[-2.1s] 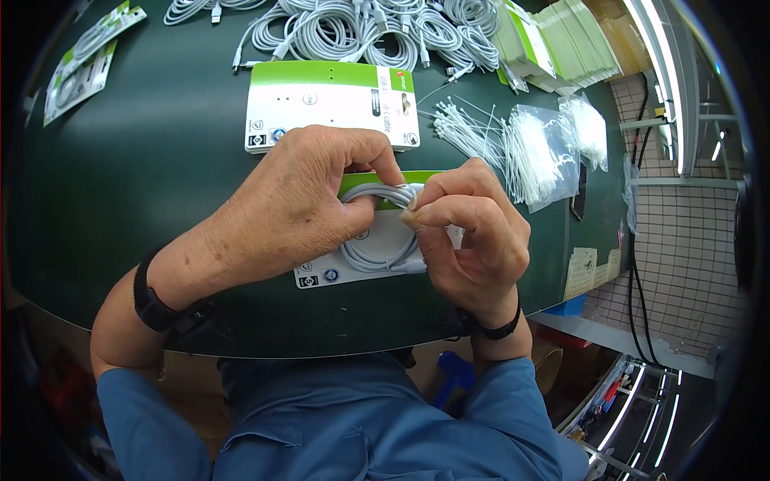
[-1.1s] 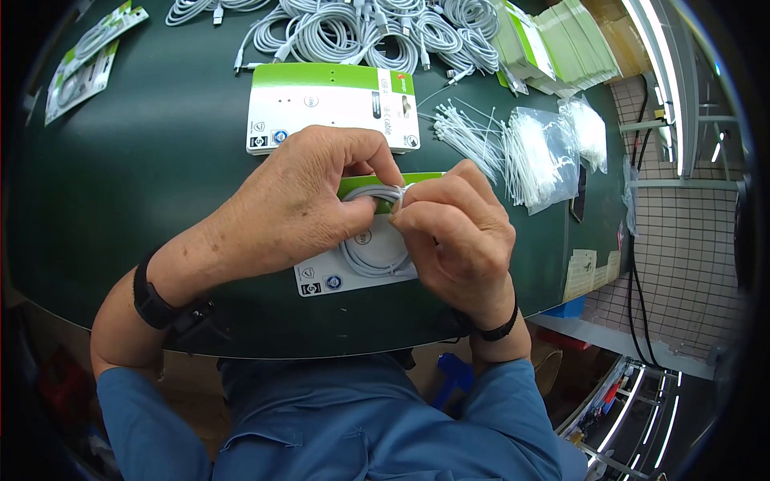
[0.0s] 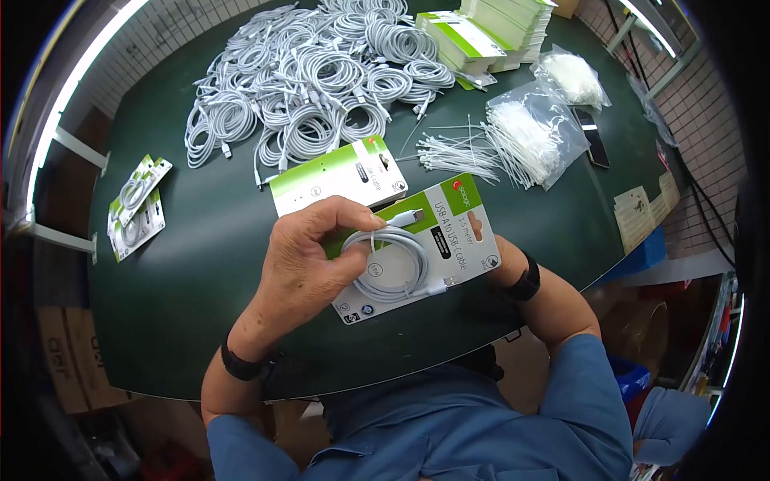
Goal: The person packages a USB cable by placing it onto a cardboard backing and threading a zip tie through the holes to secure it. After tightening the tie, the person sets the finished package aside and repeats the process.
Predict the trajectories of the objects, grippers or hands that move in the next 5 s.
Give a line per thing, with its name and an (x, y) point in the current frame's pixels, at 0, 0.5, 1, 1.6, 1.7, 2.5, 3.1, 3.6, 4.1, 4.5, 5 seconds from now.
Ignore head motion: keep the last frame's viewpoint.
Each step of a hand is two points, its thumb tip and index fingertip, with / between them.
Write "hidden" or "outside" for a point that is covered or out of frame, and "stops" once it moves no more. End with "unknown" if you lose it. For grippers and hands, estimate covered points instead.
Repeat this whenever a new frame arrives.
green and white cardboard backing card: (411, 249) (417, 269) (417, 277) (362, 174) (368, 179) (382, 207) (392, 181) (389, 241) (357, 189) (349, 201) (367, 211)
coiled white USB cable: (385, 263) (397, 280) (402, 284) (349, 203) (356, 206) (369, 237) (384, 199) (383, 255) (366, 195) (359, 206) (374, 224)
white zip tie: (372, 242) (384, 247) (394, 250) (315, 192) hidden hidden hidden (378, 227) (403, 193) (394, 208) hidden
left hand: (362, 247)/(378, 227) (377, 272)/(409, 241) (391, 291)/(407, 268) (334, 199)/(320, 159) (340, 198)/(328, 163) (376, 220)/(377, 195) (366, 208)/(357, 175) (362, 248)/(378, 202) (330, 185)/(293, 142) (332, 201)/(329, 177) (369, 221)/(357, 204)
right hand: (427, 271)/(393, 225) (408, 227)/(402, 223) (404, 234)/(399, 235) (435, 153)/(410, 151) (407, 180)/(388, 171) (382, 236)/(376, 193) (402, 193)/(396, 162) (405, 229)/(387, 181) (405, 211)/(399, 194) (396, 222)/(386, 208) (389, 216)/(382, 195)

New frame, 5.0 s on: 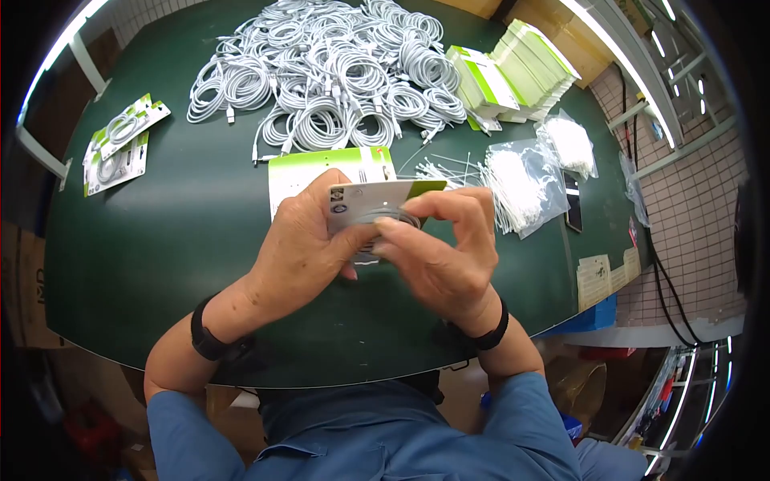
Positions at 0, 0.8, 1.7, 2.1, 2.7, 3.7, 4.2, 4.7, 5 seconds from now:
green and white cardboard backing card: (379, 216) (370, 200) (355, 169) (357, 175) (357, 183) (358, 187) (357, 189) (390, 285) (374, 245)
coiled white USB cable: (383, 230) (378, 215) hidden hidden hidden hidden hidden hidden (381, 255)
white zip tie: hidden hidden hidden (313, 135) (320, 140) (341, 146) (351, 146) (360, 221) (410, 266)
white zip tie: hidden hidden (460, 180) (457, 193) (459, 211) (436, 241) (409, 255) (449, 294) (415, 266)
left hand: (377, 226)/(366, 207) (363, 211)/(358, 175) (347, 196)/(340, 157) (361, 207)/(366, 179) (364, 214)/(353, 201) (364, 226)/(356, 217) (374, 236)/(368, 228) (402, 304)/(409, 300) (363, 212)/(368, 203)
right hand: (399, 227)/(406, 205) (454, 197)/(456, 189) (452, 180)/(453, 175) (441, 187)/(441, 181) (456, 207)/(457, 197) (428, 248)/(436, 235) (405, 247)/(407, 244) (435, 306)/(440, 289) (447, 234)/(463, 217)

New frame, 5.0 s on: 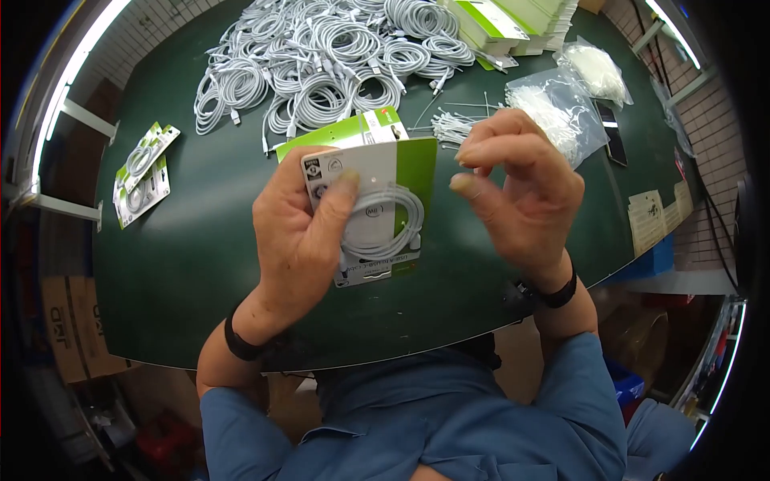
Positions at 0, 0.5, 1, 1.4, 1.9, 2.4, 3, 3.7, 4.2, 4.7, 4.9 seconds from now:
green and white cardboard backing card: (371, 212) (370, 220) (373, 222) (379, 212) (378, 190) (375, 184) (381, 196) (389, 211) (384, 207) stops
coiled white USB cable: (380, 221) (372, 216) (373, 221) (379, 211) (378, 195) (381, 188) (386, 196) (391, 213) (385, 210) stops
white zip tie: (419, 227) (377, 197) (376, 206) (393, 195) (392, 211) (382, 212) (384, 203) (390, 188) (394, 195) stops
left hand: (349, 179)/(357, 169) (342, 162)/(354, 151) (351, 169)/(360, 165) (369, 176)/(370, 162) (367, 177)/(366, 145) (357, 171)/(358, 137) (367, 178)/(368, 149) (379, 189)/(381, 159) stops
right hand: (444, 185)/(456, 162) (402, 208)/(373, 202) (398, 213)/(372, 210) (394, 188)/(389, 182) (395, 205)/(397, 199) (386, 234)/(395, 230) (387, 221)/(394, 221) (409, 186)/(392, 176) (411, 197)/(391, 193) (405, 196)/(390, 191) (403, 193)/(389, 188)

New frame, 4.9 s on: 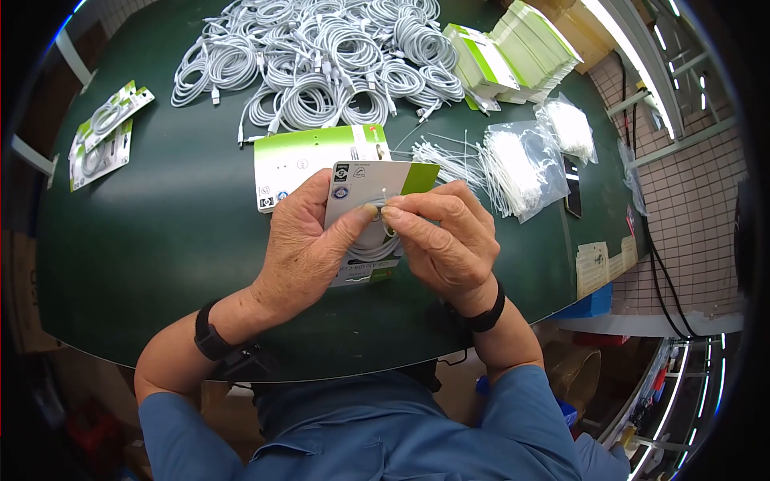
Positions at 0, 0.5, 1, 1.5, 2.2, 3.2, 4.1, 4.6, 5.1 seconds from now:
green and white cardboard backing card: (372, 226) (374, 225) (371, 222) (395, 250) (387, 260) (382, 188) (374, 190) (373, 189) (375, 199)
coiled white USB cable: (372, 231) (371, 237) (371, 229) (390, 259) (380, 266) (381, 173) (371, 175) (372, 178) (374, 189)
white zip tie: (384, 216) (378, 213) (387, 212) (409, 248) (398, 243) (400, 142) (395, 145) (394, 149) (398, 162)
left hand: (371, 208)/(374, 180) (375, 214)/(373, 188) (371, 210)/(373, 181) (394, 248)/(398, 211) (397, 251)/(392, 216) (369, 208)/(367, 165) (371, 225)/(374, 202) (377, 225)/(372, 213) (385, 234)/(378, 222)
right hand: (393, 216)/(388, 210) (395, 220)/(388, 215) (409, 206)/(409, 187) (419, 209)/(404, 211) (393, 195)/(403, 198) (415, 173)/(396, 161) (399, 188)/(396, 164) (398, 184)/(402, 152) (412, 183)/(450, 135)

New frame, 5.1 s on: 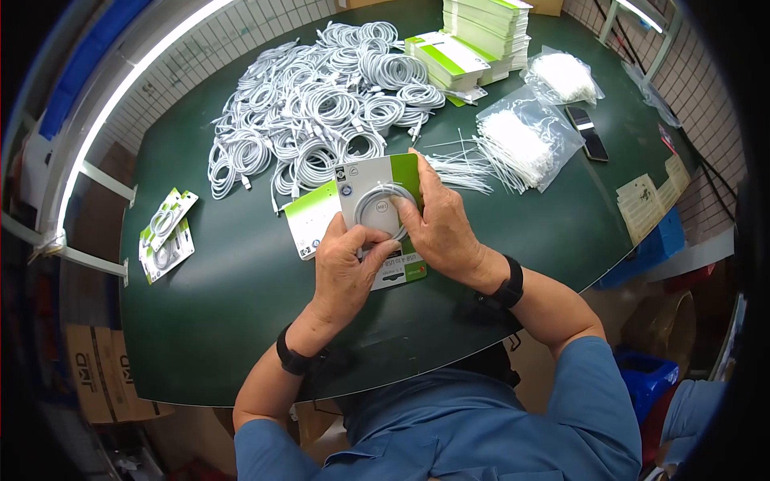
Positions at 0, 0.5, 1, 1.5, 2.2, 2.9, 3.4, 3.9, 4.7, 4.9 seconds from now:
green and white cardboard backing card: (383, 222) (394, 219) (183, 210) (178, 214) stops
coiled white USB cable: (385, 214) (397, 213) (175, 205) (174, 218) stops
coiled white USB cable: hidden hidden hidden hidden (246, 143) (322, 126) (352, 118) (360, 167) (373, 205) (370, 207)
left hand: (395, 248)/(384, 240) (363, 255)/(351, 224) (168, 229)/(176, 215) (252, 184)/(254, 179) (264, 143)/(249, 142) (283, 120)/(296, 105) (332, 124)/(326, 96) (324, 159)/(351, 153) (341, 180)/(356, 162) (368, 198)/(360, 172)
right hand: (400, 200)/(414, 147) (396, 210)/(396, 179) (386, 224)/(377, 200) (384, 233)/(381, 226) (391, 230)/(391, 223) (354, 279)/(345, 275) (356, 184)/(327, 196) (386, 148)/(370, 162) (395, 176)/(368, 194) (394, 175)/(369, 185)

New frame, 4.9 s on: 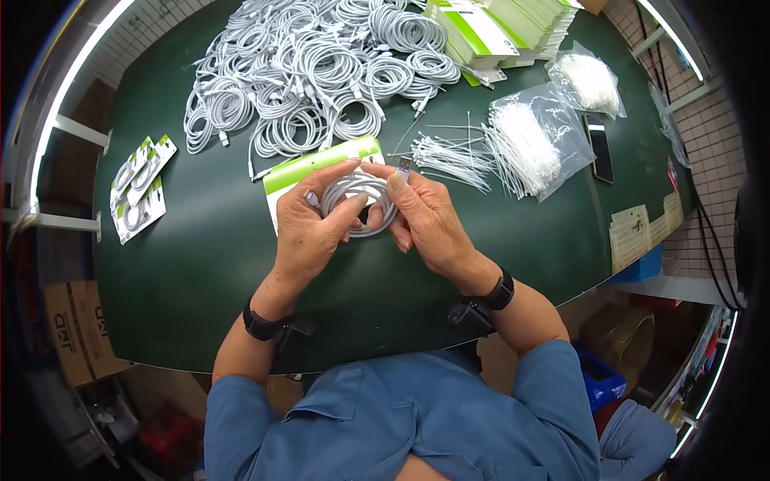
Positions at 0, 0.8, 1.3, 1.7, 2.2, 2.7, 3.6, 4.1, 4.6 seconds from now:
coiled white USB cable: (360, 203) (346, 240) (352, 265) (353, 254) (382, 191) (376, 194) (364, 212) (384, 235) (399, 178)
left hand: (359, 193)/(354, 158) (341, 210)/(348, 202) (353, 275)/(363, 241) (349, 257)/(352, 214) (425, 271)/(429, 207) (399, 252)/(419, 206) (367, 257)/(384, 248) (362, 283)/(390, 275) (364, 248)/(380, 227)
right hand: (393, 176)/(362, 175) (366, 235)/(360, 260) (366, 274)/(373, 278) (359, 264)/(364, 270) (402, 199)/(395, 223) (399, 195)/(386, 179) (391, 248)/(375, 220) (407, 279)/(393, 243) (411, 223)/(406, 207)

